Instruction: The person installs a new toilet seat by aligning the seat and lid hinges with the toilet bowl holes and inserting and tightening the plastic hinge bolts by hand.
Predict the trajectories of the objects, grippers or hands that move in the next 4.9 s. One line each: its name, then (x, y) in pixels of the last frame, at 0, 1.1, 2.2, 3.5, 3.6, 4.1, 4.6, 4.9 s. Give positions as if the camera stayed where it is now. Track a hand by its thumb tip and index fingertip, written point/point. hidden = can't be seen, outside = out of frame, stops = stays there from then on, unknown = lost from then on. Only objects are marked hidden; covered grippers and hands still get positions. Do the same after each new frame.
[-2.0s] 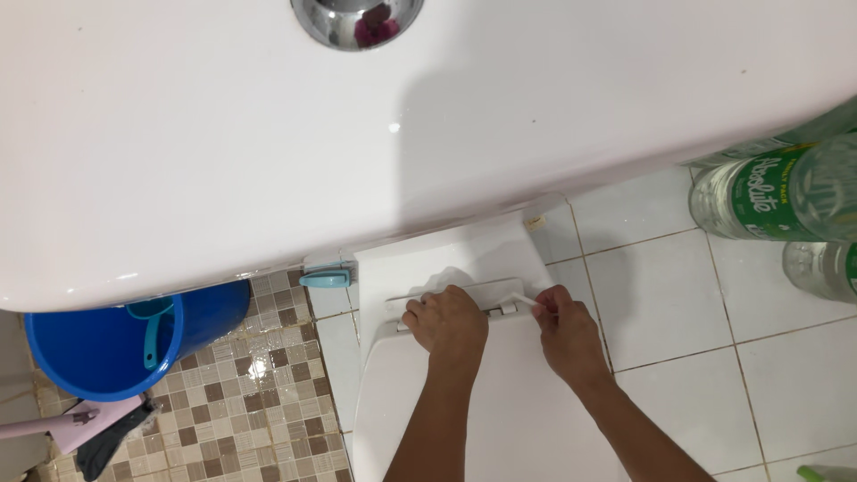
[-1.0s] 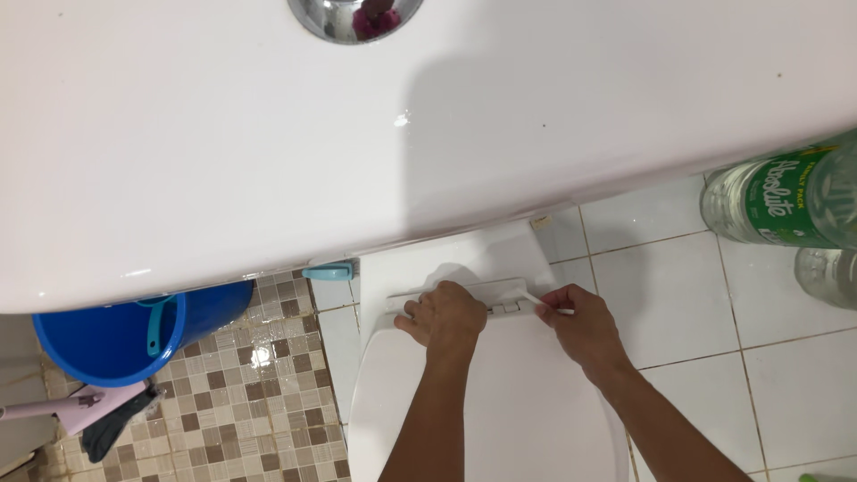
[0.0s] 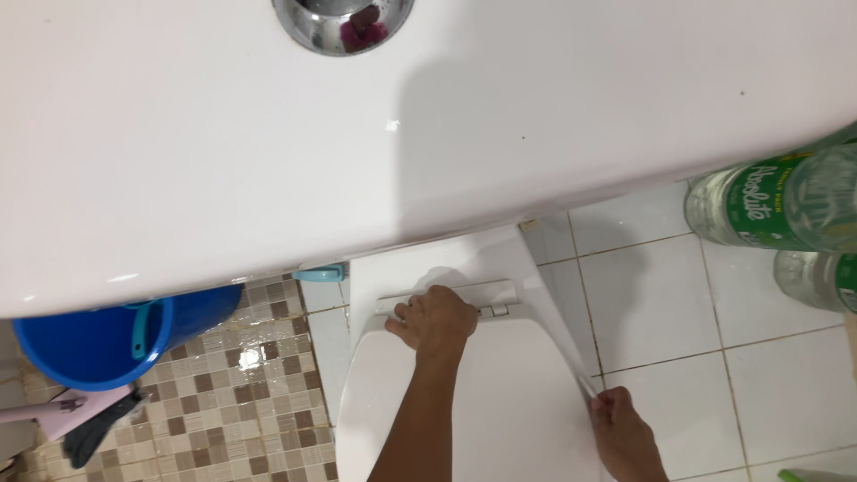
white toilet lid: (479, 412) (483, 420) (486, 425) (480, 445) (477, 442) stops
white plastic hinge pin: (587, 387) (519, 313) (507, 317) (517, 298) (515, 297) (520, 304) (536, 284) (528, 283)
left hand: (468, 319)/(451, 316) (467, 323)/(459, 323) (472, 320)/(460, 319) (465, 325)/(467, 327) (466, 329)/(466, 329) (467, 328)/(470, 335) (471, 331)/(470, 332) (483, 324)/(474, 330)
right hand: (596, 403)/(605, 404) (524, 340)/(522, 324) (523, 322)/(522, 310) (529, 309)/(529, 313) (529, 308)/(529, 316) (530, 312)/(533, 316) (547, 294)/(538, 305) (540, 291)/(532, 303)

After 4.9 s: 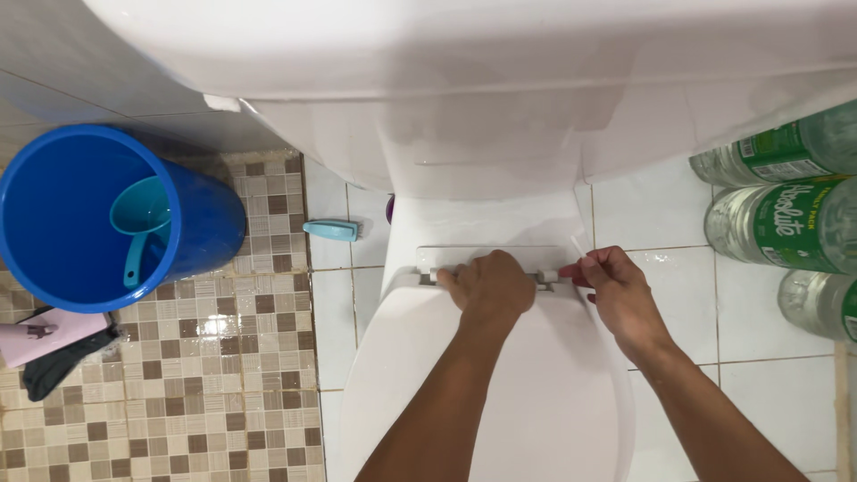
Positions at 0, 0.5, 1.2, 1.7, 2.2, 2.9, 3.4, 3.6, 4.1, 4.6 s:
white plastic hinge pin: (578, 249) (557, 265) (555, 256) (554, 250) (564, 258) (551, 261) (563, 265) (566, 267) (586, 286) (605, 285)
left hand: (523, 286)/(511, 291) (511, 284)/(508, 288) (505, 286)/(508, 291) (507, 288)/(508, 294) (501, 286)/(499, 288) (501, 282)/(504, 282) (514, 285)/(502, 281) (513, 280)/(501, 281) (507, 286)/(504, 294) (520, 279)/(509, 287)
right hand: (591, 258)/(578, 271) (570, 275)/(566, 280) (568, 269)/(567, 273) (569, 257)/(569, 261) (571, 267)/(576, 270) (559, 266)/(562, 276) (571, 273)/(567, 287) (574, 277)/(573, 288) (595, 297)/(600, 304) (615, 295)/(616, 303)

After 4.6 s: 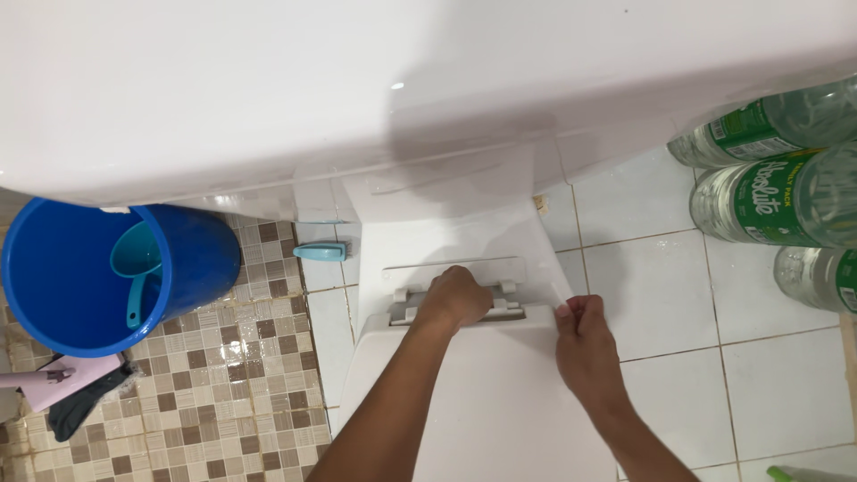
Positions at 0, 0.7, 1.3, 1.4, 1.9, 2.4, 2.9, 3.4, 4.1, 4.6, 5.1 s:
white toilet lid: (475, 410) (473, 404) (465, 398) (466, 396) (469, 394) (466, 398) (465, 387) (479, 408) (476, 414) stops
white plastic hinge pin: (557, 295) (586, 276) (567, 263) (571, 266) (581, 278) (571, 284) (565, 288) (574, 320) (511, 310) (499, 322) (500, 322)
white toilet seat ring: hidden hidden hidden hidden hidden hidden hidden (467, 305) (469, 308) (468, 308) (385, 319)
left hand: (479, 295)/(471, 303) (488, 299)/(488, 307) (469, 283)/(461, 289) (470, 285)/(464, 292) (373, 318)/(354, 309) (392, 336)/(369, 336) (387, 338)/(366, 324) (389, 362)/(380, 375) (423, 321)/(414, 298) (419, 315)/(414, 303) (482, 303)/(472, 304)
right hand: (565, 304)/(569, 311) (592, 285)/(595, 286) (571, 282)/(575, 277) (572, 282)/(576, 279) (583, 293)/(587, 291) (577, 292)/(582, 294) (570, 299)/(576, 300) (583, 331)/(591, 332) (525, 313)/(525, 305) (516, 320)/(511, 309) (519, 323)/(514, 311)

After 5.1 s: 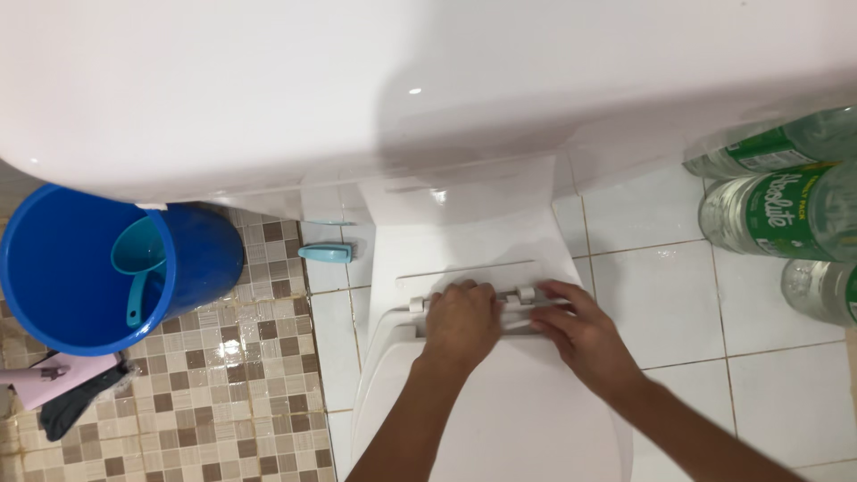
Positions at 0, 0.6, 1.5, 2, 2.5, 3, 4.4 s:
white plastic hinge pin: (518, 324) (527, 315) (516, 318) (512, 323) (516, 320) (515, 318) (561, 289)
left hand: (500, 304)/(489, 305) (499, 317)/(494, 304) (488, 303)/(494, 303) (492, 301)/(495, 301) (496, 297)/(496, 295) (478, 284)/(473, 293) (474, 281)/(484, 277)
right hand: (538, 325)/(533, 313) (546, 324)/(541, 315) (533, 323)/(533, 317) (530, 325)/(529, 318) (533, 322)/(530, 314) (530, 321)/(528, 316) (573, 302)/(575, 301)

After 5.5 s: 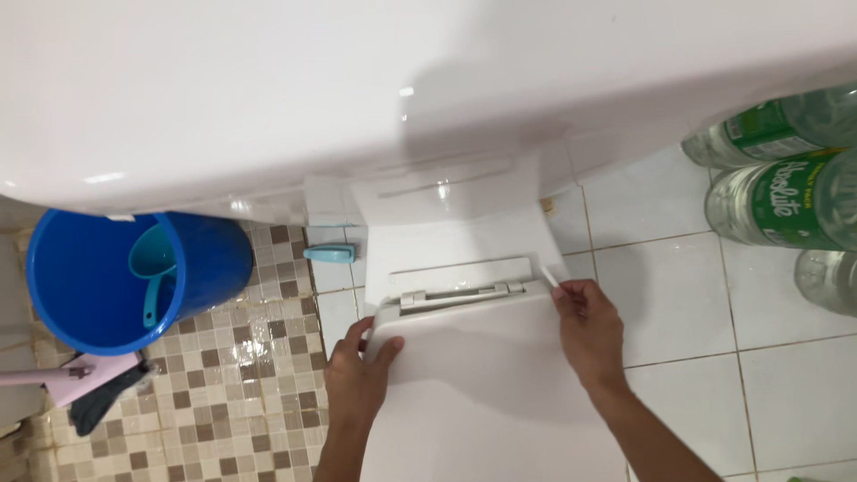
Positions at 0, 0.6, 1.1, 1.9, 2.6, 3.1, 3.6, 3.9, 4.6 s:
white plastic hinge pin: (549, 278) (549, 280) (542, 281) (543, 283) (536, 292) (571, 284) (543, 286) (532, 281) (563, 302)
left hand: (398, 342)/(370, 326) (429, 306)/(426, 290) (475, 296)/(471, 304) (473, 307)/(477, 315) (483, 311)/(484, 316) (493, 298)/(488, 297) (489, 299)/(488, 298) (493, 313)/(490, 303) (413, 329)/(371, 304)
right hand: (558, 291)/(557, 292) (556, 291)/(557, 288) (553, 293)/(555, 293) (551, 295)/(554, 303) (550, 304)/(553, 307) (575, 301)/(576, 303) (551, 295)/(551, 303) (545, 291)/(544, 297) (567, 317)/(563, 321)

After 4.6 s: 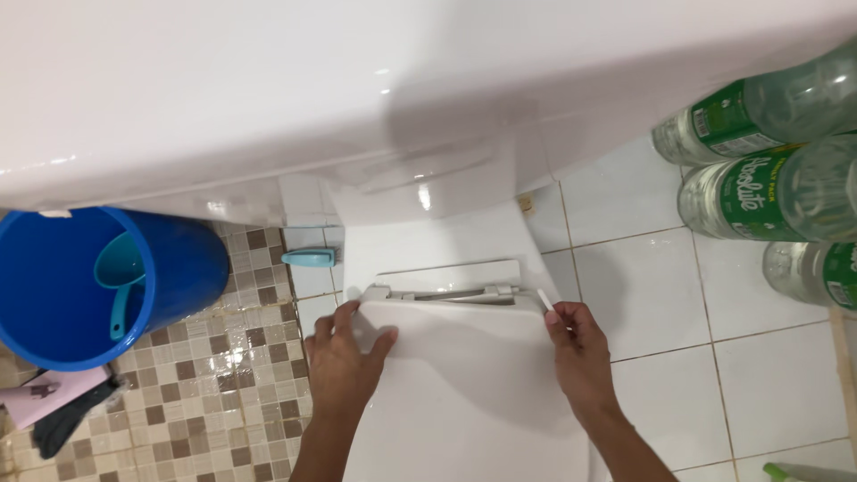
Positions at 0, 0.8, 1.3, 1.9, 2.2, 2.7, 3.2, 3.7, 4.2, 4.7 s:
white toilet lid: (466, 399) (480, 403) (474, 406) (475, 414) (466, 414) (471, 417) (481, 407) (485, 408) (486, 420) (479, 414)
white plastic hinge pin: (545, 300) (546, 291) (549, 293) (540, 293) (537, 299) (544, 291) (545, 285) (540, 269) (547, 260) (544, 260)
left hand: (396, 333)/(352, 309) (387, 374)/(359, 365) (378, 363)/(354, 336) (405, 325)/(393, 311) (413, 340)/(392, 305) (481, 324)/(465, 307) (491, 330)/(480, 304) (495, 331)/(481, 301) (489, 325)/(484, 310) (483, 326)/(480, 307)
right hand: (549, 315)/(546, 320) (557, 301)/(558, 305) (556, 305)/(558, 309) (555, 303)/(555, 309) (553, 310)/(556, 314) (554, 304)/(556, 305) (558, 296)/(561, 297) (549, 278)/(552, 279) (552, 267)/(554, 268) (551, 271)/(551, 274)

